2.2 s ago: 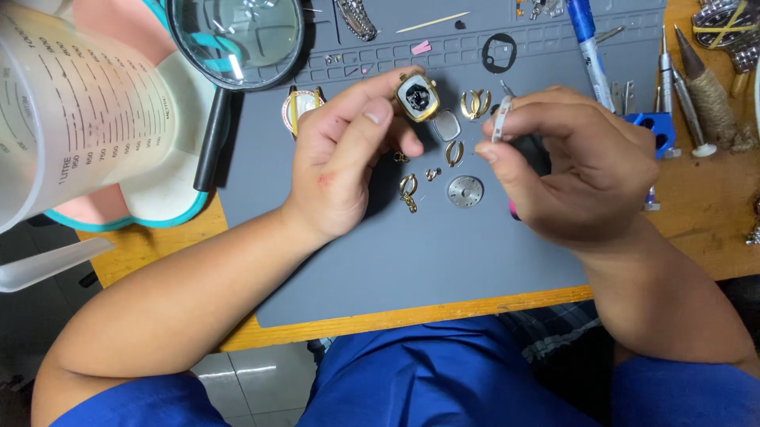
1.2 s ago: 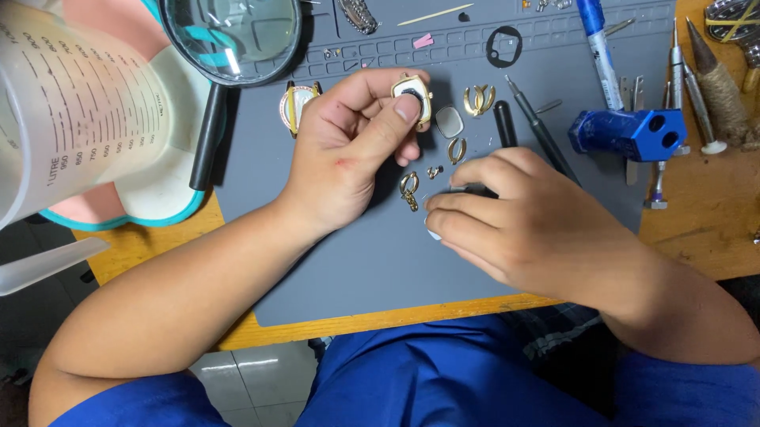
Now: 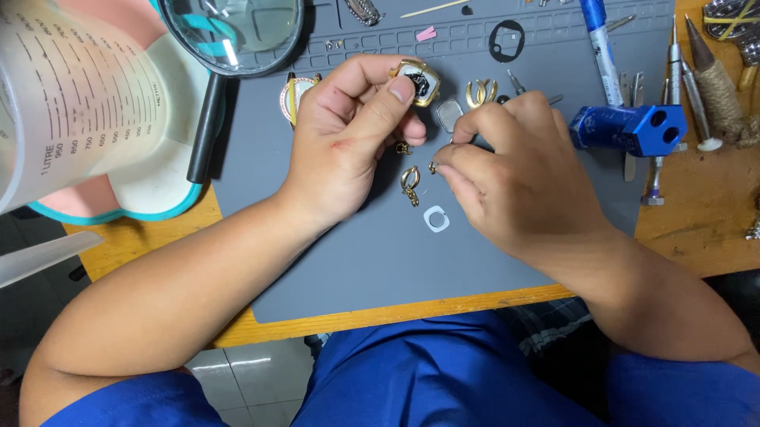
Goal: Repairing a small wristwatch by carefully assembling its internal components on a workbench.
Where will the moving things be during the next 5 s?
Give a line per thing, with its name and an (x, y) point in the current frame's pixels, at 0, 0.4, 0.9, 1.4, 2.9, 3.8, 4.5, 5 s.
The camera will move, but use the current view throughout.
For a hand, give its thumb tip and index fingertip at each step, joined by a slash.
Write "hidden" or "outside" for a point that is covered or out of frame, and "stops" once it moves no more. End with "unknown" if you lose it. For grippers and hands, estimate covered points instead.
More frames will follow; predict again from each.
gold watch case with movement: (416, 83) (426, 85) (456, 120) (456, 122) (467, 128) (465, 132) (460, 123) (462, 126)
left hand: (404, 88)/(417, 71) (417, 96)/(423, 79) (451, 134)/(455, 120) (452, 144)/(449, 121) (464, 160)/(463, 128) (460, 151)/(461, 127) (453, 151)/(452, 127) (457, 141)/(456, 128)
right hand: (447, 161)/(447, 164) (448, 166)/(457, 167) (490, 115)/(491, 118) (483, 119)/(483, 123) (485, 116)/(494, 120) (478, 133)/(489, 116) (486, 114)/(488, 122) (480, 123)/(500, 110)

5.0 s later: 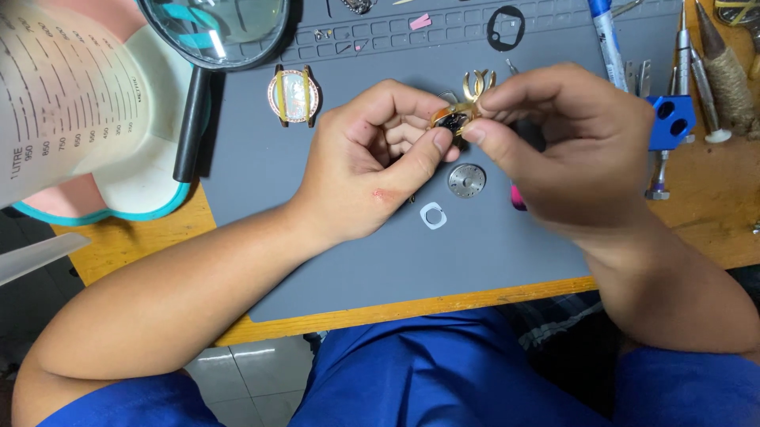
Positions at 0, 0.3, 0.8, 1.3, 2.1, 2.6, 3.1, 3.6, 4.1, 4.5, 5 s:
gold watch case with movement: (454, 120) (453, 121) (456, 125) (456, 131) (408, 89) (408, 89) (409, 89) (420, 94) (447, 110) (458, 116) (455, 120)
white plastic spacer ring: (432, 216) (432, 216) (432, 216) (432, 216) (432, 216) hidden hidden hidden (469, 136) (461, 127) (456, 124)
left hand: (447, 136)/(446, 122) (446, 132)/(453, 120) (450, 141)/(455, 127) (453, 150)/(450, 138) (405, 97)/(403, 89) (394, 93)/(406, 82) (394, 91)/(410, 79) (409, 101)/(419, 81) (432, 128)/(444, 91) (437, 135)/(450, 96) (443, 143)/(452, 100)
right hand: (473, 116)/(493, 103) (474, 125)/(486, 109) (473, 122)/(486, 110) (479, 129)/(490, 110) (429, 238)/(440, 205) (440, 217)/(426, 216) (448, 219)/(417, 199) (425, 247)/(401, 245) (458, 145)/(496, 136) (474, 134)/(484, 123) (475, 120)/(488, 115)

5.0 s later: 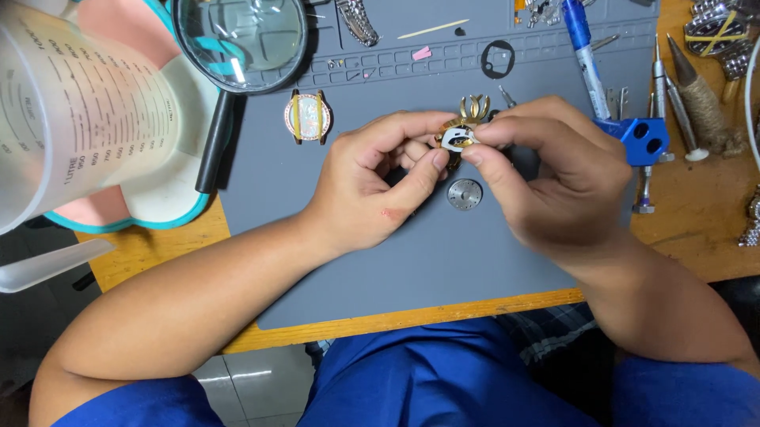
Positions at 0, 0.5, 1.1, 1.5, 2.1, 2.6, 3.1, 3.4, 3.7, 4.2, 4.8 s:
gold watch case with movement: (455, 136) (460, 146) (456, 155) (455, 165) (416, 116) (419, 120) (412, 108) (419, 120) stops
white plastic spacer ring: (456, 140) (462, 149) (457, 162) (441, 144) (416, 117) (422, 120) (412, 108) (420, 120) (417, 108) (417, 111) (418, 116)
steel watch case back: (447, 128) (447, 128) (447, 128) (447, 128) (447, 128) (447, 128) (462, 121) (493, 127) (498, 122) (486, 130) (462, 157)
left hand: (444, 157)/(452, 119) (448, 165)/(458, 134) (454, 171)/(459, 152) (455, 174)/(458, 166) (421, 117)/(418, 117) (408, 113)/(424, 110) (397, 112)/(418, 93) (413, 119)/(426, 104) (418, 117)/(424, 84) (419, 119)/(420, 83) (456, 175)/(481, 144)
right hand: (472, 137)/(484, 133) (473, 142)/(488, 132) (473, 155)/(475, 150) (468, 172)/(477, 158) (548, 127)/(565, 94) (448, 143)/(458, 121) (465, 125)/(462, 114) (494, 133)/(493, 129) (499, 128)/(509, 99) (500, 141)/(501, 103) (465, 181)/(511, 147)

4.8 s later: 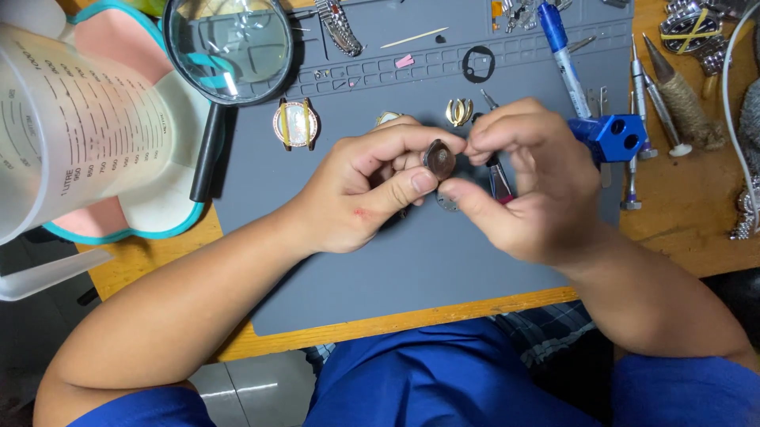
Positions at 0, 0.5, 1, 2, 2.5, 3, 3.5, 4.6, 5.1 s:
steel watch case back: (439, 159) (439, 162) (437, 170) (438, 171) (443, 171) (442, 174) (443, 177) (393, 141) (405, 155)
left hand: (433, 176)/(457, 145) (434, 183)/(456, 163) (434, 187)/(458, 173) (436, 187)/(457, 177) (434, 188)/(459, 178) (432, 191)/(458, 183) (435, 195)/(461, 191) (409, 146)/(418, 175) (414, 165)/(410, 212)
right hand: (445, 182)/(484, 147) (435, 185)/(474, 161) (434, 189)/(455, 172) (440, 189)/(456, 169) (443, 197)/(477, 185) (441, 198)/(458, 184) (444, 201)/(455, 195) (556, 190)/(526, 177) (499, 194)/(505, 167)

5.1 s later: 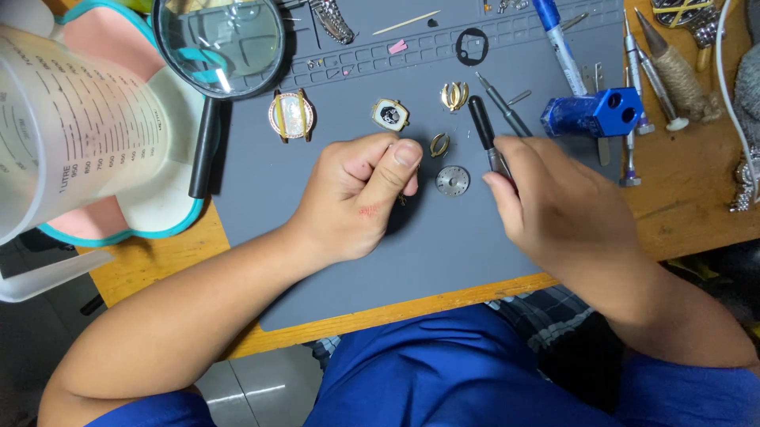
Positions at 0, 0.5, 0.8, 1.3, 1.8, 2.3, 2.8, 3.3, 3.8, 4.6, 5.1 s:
steel watch case back: (402, 139) (414, 152) (427, 148) (429, 145) (429, 145) (426, 147) (434, 151) (425, 145) (421, 156) (379, 131) (400, 187)
pink-bristled brush with black handle: (490, 144) (560, 187) (474, 175) (483, 198) (483, 196) (537, 154) (507, 171) (470, 184) (473, 188) (516, 195) (510, 187)
left hand: (412, 148)/(410, 196) (395, 135)/(444, 164) (407, 148)/(458, 143) (414, 146)/(454, 139) (415, 148)/(455, 140) (413, 143)/(453, 146) (416, 140)/(436, 93) (418, 159)/(417, 77) (431, 161)/(426, 83) (369, 115)/(357, 48) (391, 140)/(437, 110)
right hand: (497, 177)/(503, 149) (531, 199)/(533, 175) (435, 165)/(449, 152) (446, 174)/(465, 172) (445, 174)/(463, 171) (508, 136)/(529, 128) (472, 153)/(487, 149) (444, 168)/(450, 162) (440, 175)/(445, 166) (535, 225)/(511, 166) (414, 177)/(402, 172)

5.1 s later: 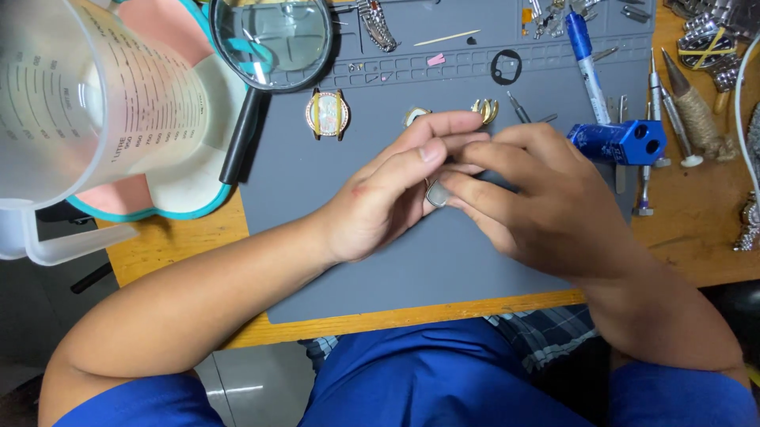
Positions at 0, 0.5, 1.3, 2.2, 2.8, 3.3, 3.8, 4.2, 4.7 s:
gold watch case with movement: (417, 116) (426, 119) (419, 122) (460, 152) (463, 144) (467, 153) (465, 160) (463, 164) (466, 179)
white plastic spacer ring: hidden (431, 115) (430, 118) (470, 150) (472, 139) (476, 147) hidden hidden hidden
steel watch case back: (437, 192) (494, 177) (500, 165) (493, 160) (478, 158) (475, 160) (475, 161) (472, 164) hidden
left hand: (438, 146)/(479, 123) (413, 131)/(437, 95) (403, 142)/(428, 92) (456, 158)/(464, 134) (448, 144)/(466, 114) (460, 177)/(473, 129) (462, 174)/(471, 141) (459, 176)/(467, 145) (470, 180)/(478, 154)
right hand: (450, 184)/(443, 178) (491, 167)/(493, 170) (497, 156)/(514, 160) (498, 173)/(518, 144) (492, 155)/(501, 150) (493, 155)/(518, 138) (494, 157)/(520, 147) (479, 169)/(487, 142) (480, 181)/(494, 155)

